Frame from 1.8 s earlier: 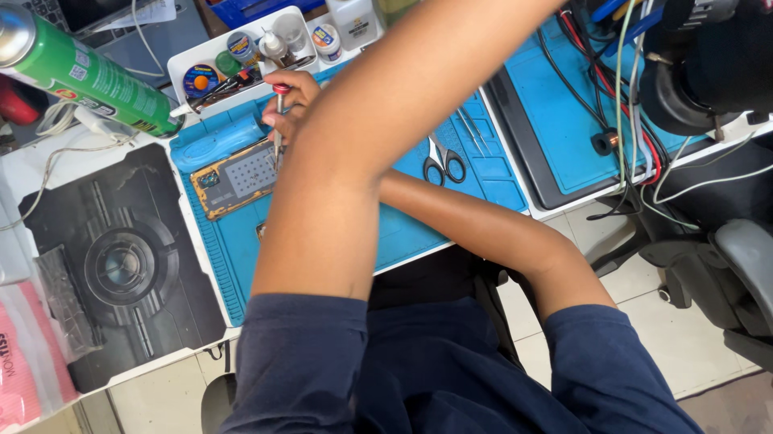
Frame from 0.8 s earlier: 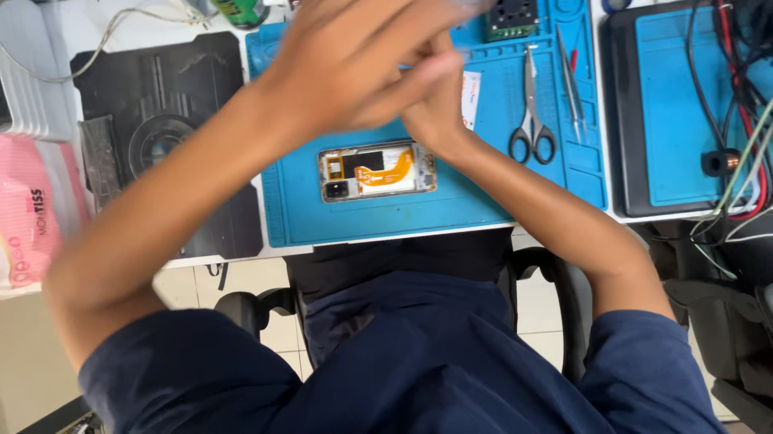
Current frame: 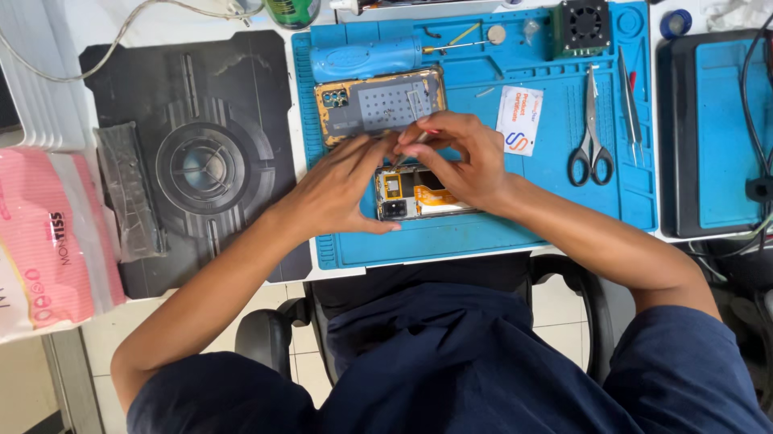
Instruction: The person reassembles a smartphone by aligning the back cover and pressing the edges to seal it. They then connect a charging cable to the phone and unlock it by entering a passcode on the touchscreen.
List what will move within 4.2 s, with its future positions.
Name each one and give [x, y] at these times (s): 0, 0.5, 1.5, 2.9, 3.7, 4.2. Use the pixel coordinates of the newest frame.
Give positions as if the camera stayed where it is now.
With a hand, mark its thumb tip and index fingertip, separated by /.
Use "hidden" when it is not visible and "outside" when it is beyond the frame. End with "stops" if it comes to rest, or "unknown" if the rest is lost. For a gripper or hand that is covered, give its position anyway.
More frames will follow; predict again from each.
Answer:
silver screwdriver with red cap: [413, 142] [408, 142] [390, 151] [374, 158] [671, 289] hidden
left hand: [396, 230]/[390, 133] [396, 228]/[380, 111] [402, 232]/[388, 114] [403, 203]/[385, 135] [400, 223]/[413, 157] [398, 229]/[410, 169]
right hand: [414, 151]/[424, 121] [411, 151]/[427, 120] [391, 168]/[385, 133] [378, 159]/[364, 138] [670, 286]/[669, 269] [621, 213]/[626, 202]

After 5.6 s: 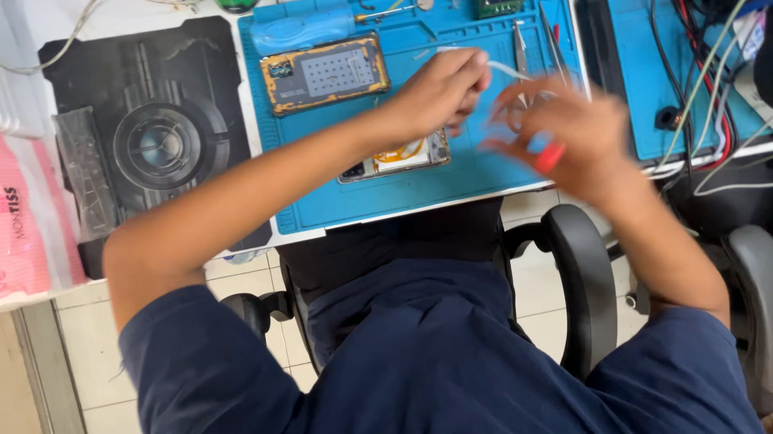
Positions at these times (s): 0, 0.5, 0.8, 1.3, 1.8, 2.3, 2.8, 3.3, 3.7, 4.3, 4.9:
silver screwdriver with red cap: [539, 142] [481, 138] [498, 132] [495, 125] [486, 124] [486, 124] [445, 59] [459, 82] [450, 96] [454, 88] [417, 101]
white charging cable: [519, 75] [548, 61] [569, 57] [571, 53] [570, 50] [567, 55] [556, 63] stops
left hand: [488, 54]/[480, 89] [459, 66]/[461, 71] [373, 185]/[366, 103] [360, 184]/[345, 105] [359, 185]/[344, 108] [358, 185]/[344, 110] [363, 186]/[349, 109] [367, 177]/[337, 112] [373, 184]/[346, 124] [346, 202]/[308, 131] [355, 197]/[325, 119]
right hand: [490, 147]/[496, 122] [473, 124]/[455, 112] [476, 125]/[469, 112] [478, 135]/[471, 116] [469, 134]/[466, 115] [464, 135]/[460, 120] [449, 12]/[403, 59] [516, 51]/[422, 90] [423, 101]/[412, 94] [426, 60]/[435, 50] [387, 91]/[386, 82]

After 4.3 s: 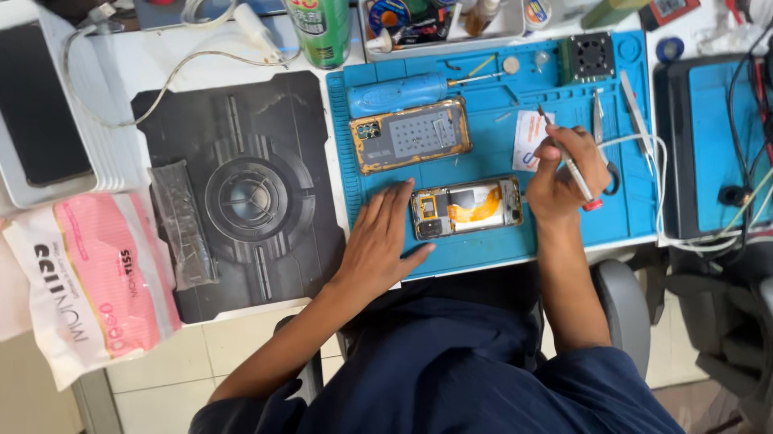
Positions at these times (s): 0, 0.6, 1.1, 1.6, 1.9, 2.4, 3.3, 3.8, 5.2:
silver screwdriver with red cap: [572, 166] [530, 172] [525, 129] [509, 126] [499, 131] [497, 136] [499, 135] [496, 138] [506, 142]
left hand: [431, 249]/[404, 181] [439, 244]/[422, 171] [423, 172]/[423, 144] [417, 149]/[413, 145] [411, 144]/[408, 137] [405, 149]/[414, 142] [403, 143]/[408, 136] [420, 149]/[414, 140] [442, 148]/[440, 147]
right hand: [548, 138]/[553, 127] [498, 157]/[500, 150] [501, 143]/[506, 120] [482, 137]/[492, 102] [472, 143]/[479, 107] [469, 149]/[476, 113] [471, 148]/[477, 113] [468, 151]/[474, 116] [478, 150]/[487, 129]

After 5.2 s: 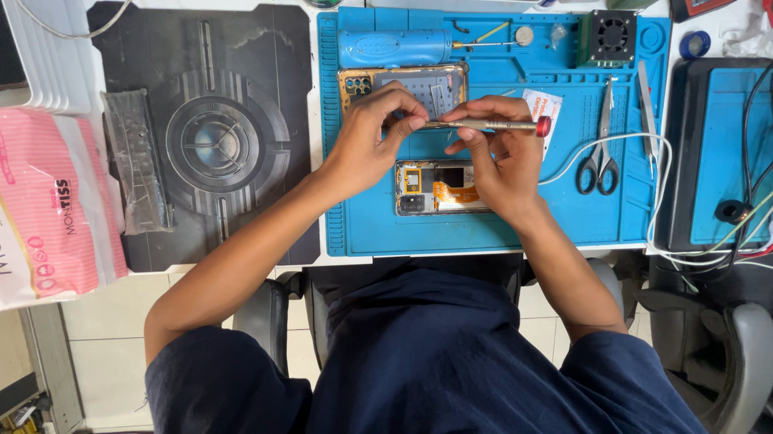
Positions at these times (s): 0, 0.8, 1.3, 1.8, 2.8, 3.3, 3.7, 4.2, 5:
silver screwdriver with red cap: [493, 124] [481, 116] [476, 104] [473, 105] [410, 152] [409, 165] [407, 170] [416, 168] [419, 168]
left hand: [423, 120]/[421, 118] [411, 139]/[416, 131] [423, 137]/[417, 132] [420, 150]/[409, 141] [392, 115]/[391, 109] [399, 115]/[400, 106] [398, 120]/[402, 110] [400, 115]/[396, 110] [400, 115]/[394, 110]
right hand: [461, 128]/[475, 105] [449, 128]/[455, 81] [444, 127]/[466, 77] [444, 130]/[527, 67] [406, 174]/[417, 126] [400, 177]/[409, 153] [401, 178]/[410, 159] [398, 180]/[417, 156] [408, 173]/[426, 153]

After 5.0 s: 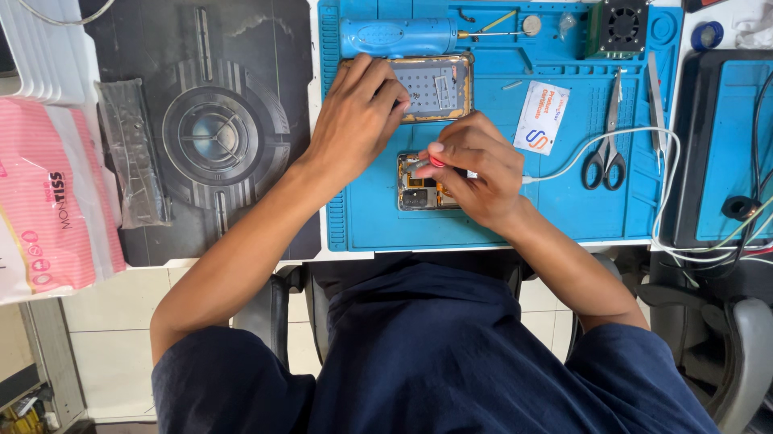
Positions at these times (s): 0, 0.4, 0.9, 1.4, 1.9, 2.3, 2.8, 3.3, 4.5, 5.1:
silver screwdriver with red cap: [425, 162] [426, 162] [423, 169] [483, 124] [489, 125] [498, 125] [499, 127] [504, 129] [505, 120] [506, 129]
left hand: [404, 107]/[399, 101] [396, 100]/[391, 93] [394, 84]/[382, 62] [421, 114]/[412, 77] [421, 120]/[415, 91] [418, 111]/[403, 77] [426, 130]/[421, 102] [428, 126]/[416, 105] [429, 131]/[425, 77] [439, 152]/[442, 85]
right hand: [413, 167]/[433, 147] [420, 156]/[432, 146] [421, 165]/[431, 155] [499, 123]/[527, 104] [507, 126]/[538, 110] [520, 126]/[551, 107] [520, 129]/[553, 116] [529, 131]/[562, 118] [497, 124]/[545, 92] [499, 133]/[548, 108]

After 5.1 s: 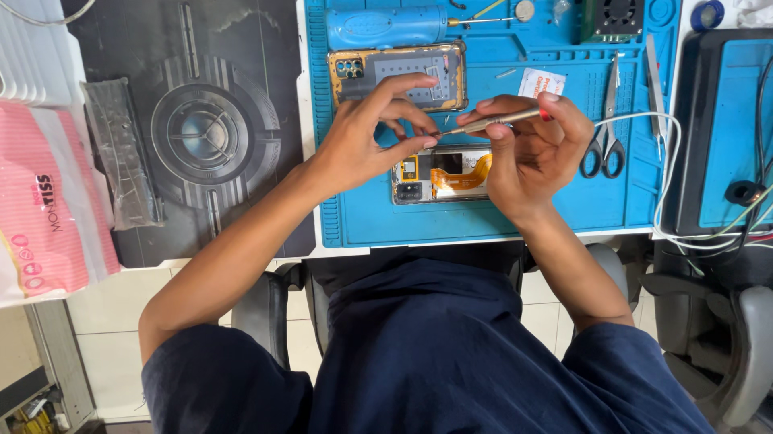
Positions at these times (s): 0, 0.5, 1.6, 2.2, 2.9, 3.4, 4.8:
silver screwdriver with red cap: [499, 119] [490, 130] [505, 126] [481, 135] [454, 158] [442, 169] [506, 144]
left hand: [432, 144]/[433, 76] [431, 144]/[429, 79] [431, 141]/[420, 51] [429, 155]/[438, 86] [423, 151]/[440, 83] [411, 104]/[413, 76] [413, 201]/[425, 142]
right hand: [492, 124]/[541, 96] [489, 130]/[529, 111] [506, 127]/[556, 110] [489, 131]/[518, 107] [468, 160]/[469, 128] [450, 171]/[447, 155] [511, 146]/[510, 125]

